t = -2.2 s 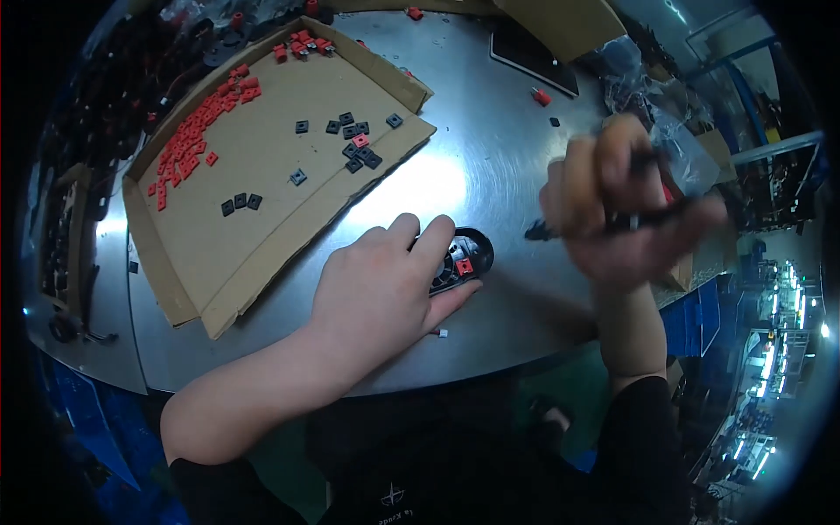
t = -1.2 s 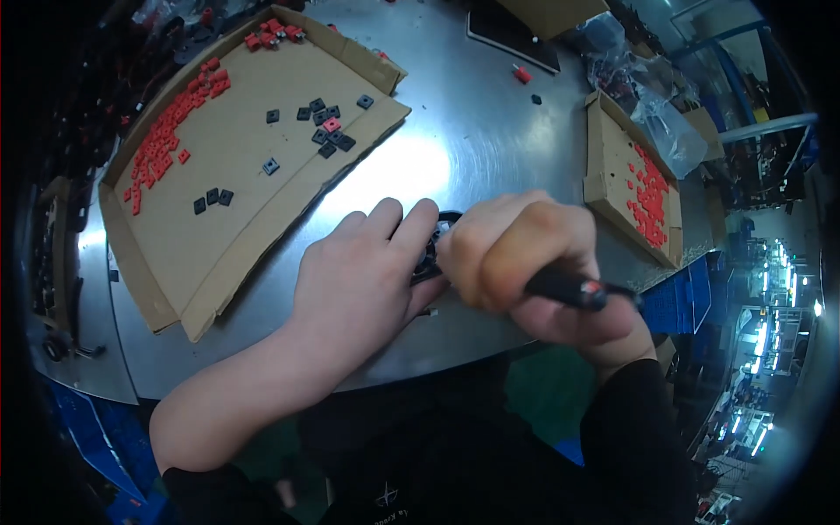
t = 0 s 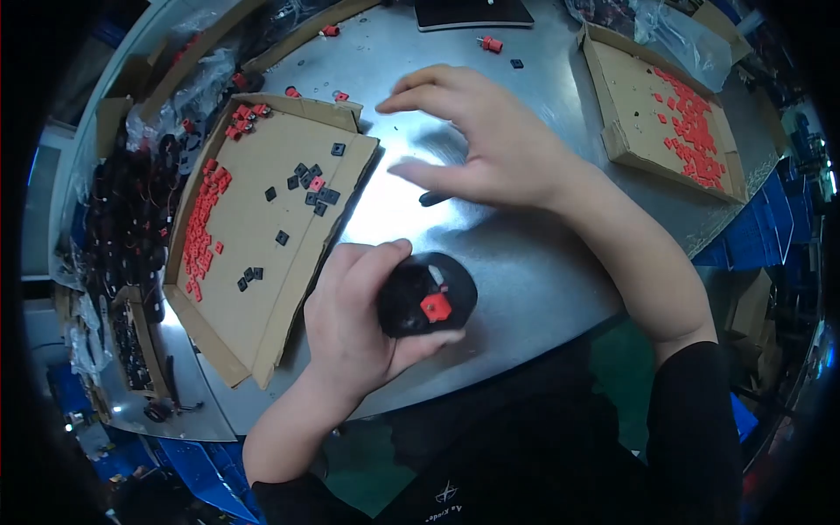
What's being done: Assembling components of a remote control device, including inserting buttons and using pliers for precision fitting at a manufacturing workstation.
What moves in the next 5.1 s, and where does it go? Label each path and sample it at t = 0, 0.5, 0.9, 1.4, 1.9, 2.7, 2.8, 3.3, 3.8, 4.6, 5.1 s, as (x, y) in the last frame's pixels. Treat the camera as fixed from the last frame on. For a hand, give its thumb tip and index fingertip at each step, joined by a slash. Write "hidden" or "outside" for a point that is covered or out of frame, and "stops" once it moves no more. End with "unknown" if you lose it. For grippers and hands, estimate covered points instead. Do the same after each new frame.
black oval housing with fan and wire: (425, 294) (406, 269) (399, 259) (399, 249) (411, 248) (435, 247) (434, 247) (435, 259) (433, 268) (453, 243) (451, 243)
black-handled cutting pliers: (430, 198) (430, 198) (430, 198) (455, 156) (461, 98) (392, 278) (385, 281) (458, 208) (481, 228) (486, 242) (486, 252)
red square button cap: (436, 307) (422, 266) (464, 281) stops
left hand: (462, 326)/(406, 239) (433, 284)/(396, 229) (424, 276)/(389, 220) (424, 267)/(381, 216) (430, 269)/(389, 218) (443, 278)/(403, 236) (442, 278)/(402, 236) (443, 275)/(413, 216) (463, 277)/(429, 241) (451, 276)/(432, 202) (453, 273)/(430, 201)
right hand: (414, 159)/(401, 110) (444, 258)/(430, 244) (436, 241)/(428, 237) (446, 187)/(407, 142) (446, 111)/(433, 63) (616, 402)/(362, 171) (580, 403)/(362, 169) (668, 118)/(455, 225) (615, 63)/(465, 290) (697, 368)/(463, 213) (665, 394)/(472, 218)

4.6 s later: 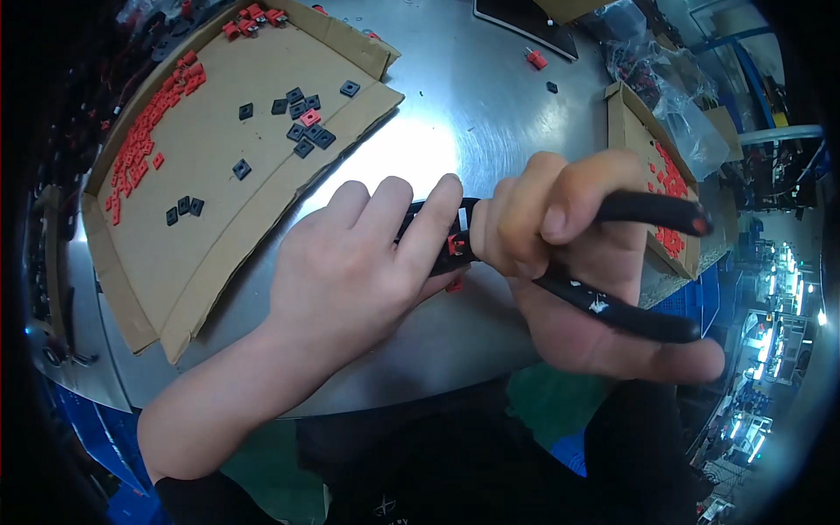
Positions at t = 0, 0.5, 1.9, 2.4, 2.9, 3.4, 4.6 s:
black oval housing with fan and wire: (446, 239) (444, 239) (472, 217) (453, 120) (436, 236) (440, 236) (450, 275)
black-handled cutting pliers: (564, 256) (559, 265) (586, 160) (578, 162) (566, 165) (549, 170) (531, 285)
left hand: (426, 274)/(444, 187) (430, 271)/(442, 186) (437, 258)/(446, 170) (417, 172)/(364, 37) (409, 226)/(391, 134) (429, 293)/(381, 187) (458, 300)/(423, 246)
right hand: (715, 399)/(571, 219) (691, 419)/(562, 226) (548, 152)/(546, 106) (480, 146)/(478, 106) (435, 249)/(431, 180) (489, 203)/(480, 150) (705, 415)/(548, 221)

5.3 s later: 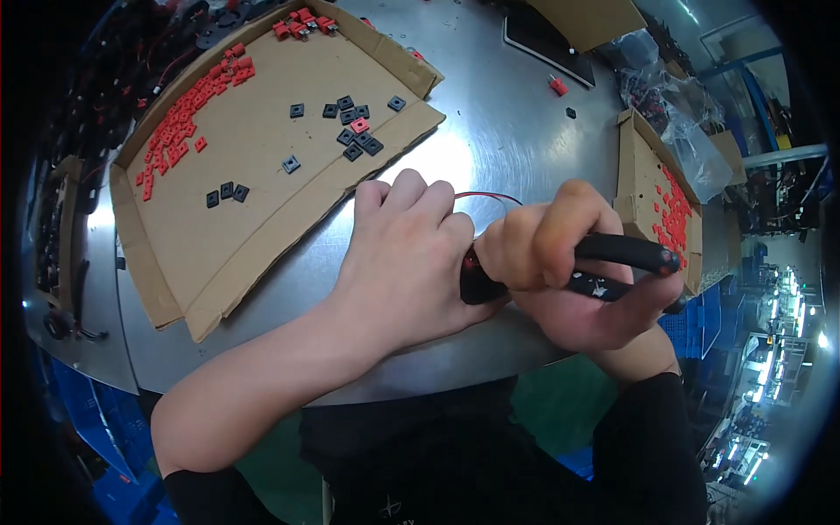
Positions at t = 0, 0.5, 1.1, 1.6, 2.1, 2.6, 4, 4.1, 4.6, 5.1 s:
black oval housing with fan and wire: (478, 278) (484, 308) (488, 305) (491, 288) (505, 285) (494, 288) (497, 280) (497, 281) (505, 286) (502, 293)
black-handled cutting pliers: (577, 266) (605, 230) (539, 274) (586, 302) (571, 317) (573, 300) (577, 315) (576, 314) (561, 388) (582, 361)
left hand: (487, 288)/(449, 255) (480, 314)/(465, 267) (474, 325)/(489, 260) (490, 308)/(456, 264) (485, 307)/(463, 263) (482, 305)/(467, 261) (486, 302)/(459, 258) (487, 302)/(460, 259) (477, 309)/(456, 270) (482, 319)/(457, 272)
right hand: (713, 293)/(557, 267) (674, 192)/(586, 272) (708, 318)/(530, 288) (673, 398)/(599, 289) (647, 448)/(600, 315) (677, 406)/(572, 292) (669, 367)/(592, 294) (673, 367)/(596, 297) (595, 462)/(543, 372) (671, 430)/(612, 356)

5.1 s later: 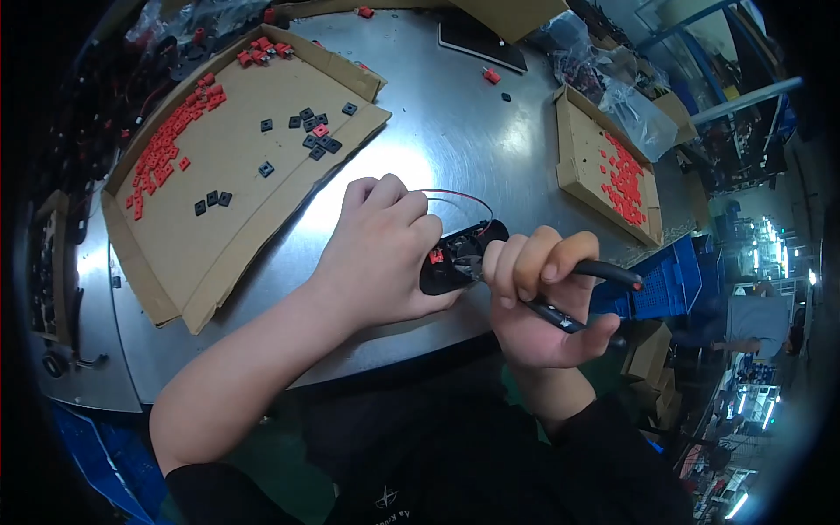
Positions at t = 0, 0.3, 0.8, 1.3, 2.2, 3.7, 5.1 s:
black oval housing with fan and wire: (462, 257) (460, 259) (444, 273) (464, 261) (444, 250) (434, 261) hidden
black-handled cutting pliers: (535, 286) (529, 284) (511, 247) (597, 205) (504, 226) (514, 204) (504, 124)
left hand: (449, 285)/(419, 244) (450, 287)/(418, 246) (442, 292)/(420, 251) (446, 286)/(418, 252) (436, 280)/(405, 248) (437, 273)/(409, 240) (146, 80)/(136, 81)
right hand: (642, 335)/(563, 278) (625, 329)/(538, 277) (621, 253)/(494, 261) (698, 231)/(567, 223) (640, 245)/(505, 224) (624, 189)/(513, 199) (514, 92)/(473, 98)

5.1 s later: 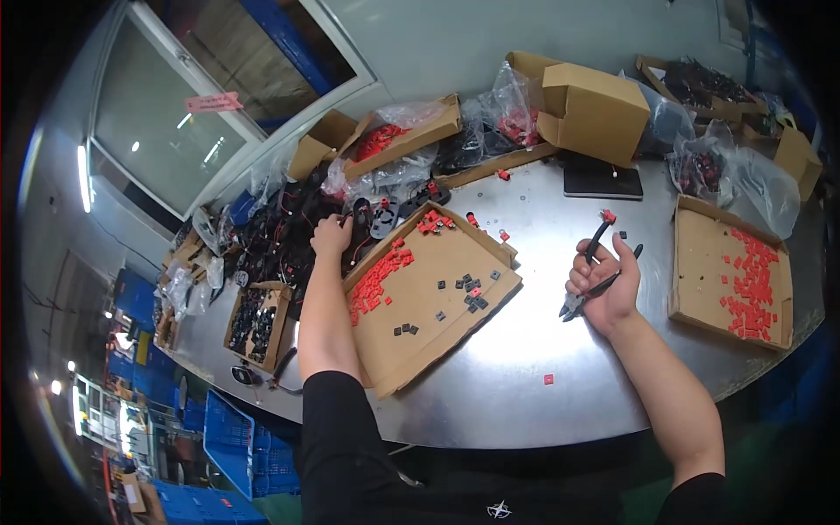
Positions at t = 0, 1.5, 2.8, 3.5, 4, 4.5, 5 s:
black oval housing with fan and wire: hidden (379, 205) (523, 318) (363, 220) hidden hidden hidden
left hand: (347, 221)/(338, 219) (351, 195)/(358, 200) (508, 335)/(516, 306) (375, 236)/(355, 218) (279, 252)/(274, 251) (290, 245)/(278, 250) (276, 241)/(273, 245)
right hand: (616, 231)/(582, 247) (644, 218)/(569, 225) (549, 312)/(555, 310) (553, 298)/(549, 296) (549, 326)/(550, 329) (545, 329)/(545, 333) (547, 305)/(548, 311)

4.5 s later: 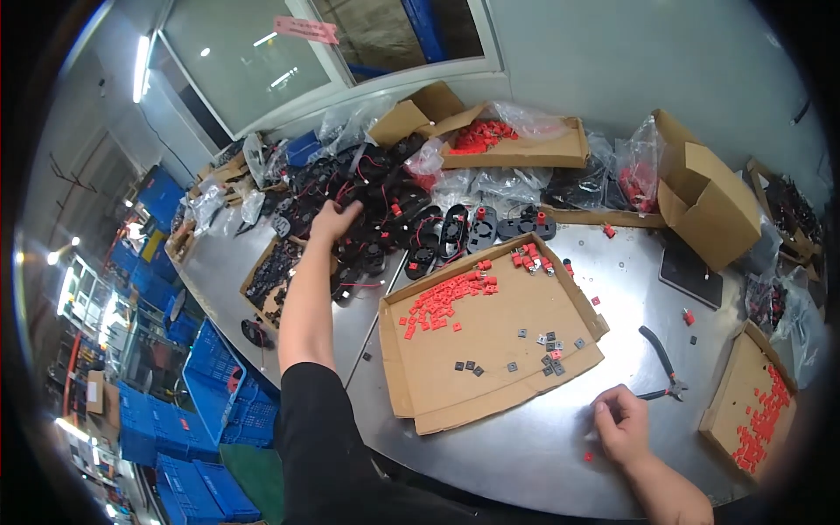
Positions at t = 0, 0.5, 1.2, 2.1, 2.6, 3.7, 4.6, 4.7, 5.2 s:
black oval housing with fan and wire: (349, 199) (344, 191) (489, 299) (601, 383) (594, 406) (549, 425) (528, 408) (537, 424) (562, 433)
left hand: (346, 206)/(329, 206) (333, 200)/(327, 201) (462, 277)/(517, 283) (586, 421)/(605, 375) (561, 437)/(583, 373) (548, 450)/(550, 390) (514, 397)/(545, 377) (526, 412)/(555, 390) (535, 432)/(580, 399)
right hand: (597, 406)/(596, 409) (608, 383)/(606, 388) (613, 377)/(609, 379) (675, 361)/(657, 354) (617, 431)/(618, 387) (487, 333)/(482, 325) (629, 387)/(631, 371) (623, 400)/(626, 383) (601, 368)/(601, 356)

